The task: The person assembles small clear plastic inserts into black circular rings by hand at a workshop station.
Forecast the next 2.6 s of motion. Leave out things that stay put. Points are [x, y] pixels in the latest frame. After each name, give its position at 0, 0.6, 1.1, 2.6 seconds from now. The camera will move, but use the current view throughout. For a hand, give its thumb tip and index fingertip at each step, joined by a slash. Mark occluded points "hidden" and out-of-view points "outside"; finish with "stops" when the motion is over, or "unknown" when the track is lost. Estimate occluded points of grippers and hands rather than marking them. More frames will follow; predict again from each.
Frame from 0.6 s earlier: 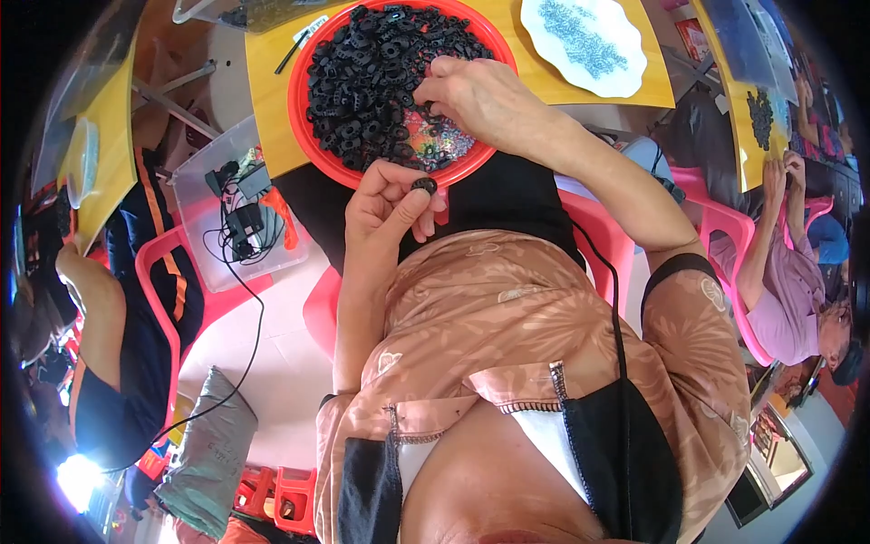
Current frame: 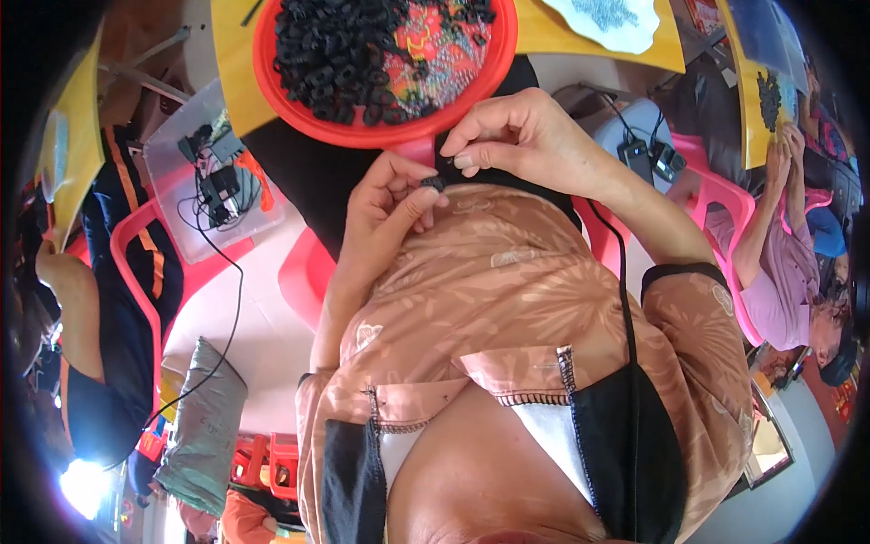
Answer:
small black plastic piece: [449, 167] [441, 189] [436, 200] [442, 191]
left hand: [430, 190]/[426, 175] [430, 194]/[427, 186] [425, 205]/[423, 198] [426, 204]/[422, 190]
right hand: [464, 158]/[450, 150] [452, 193]/[439, 180] [446, 200]/[440, 189] [456, 194]/[455, 196]

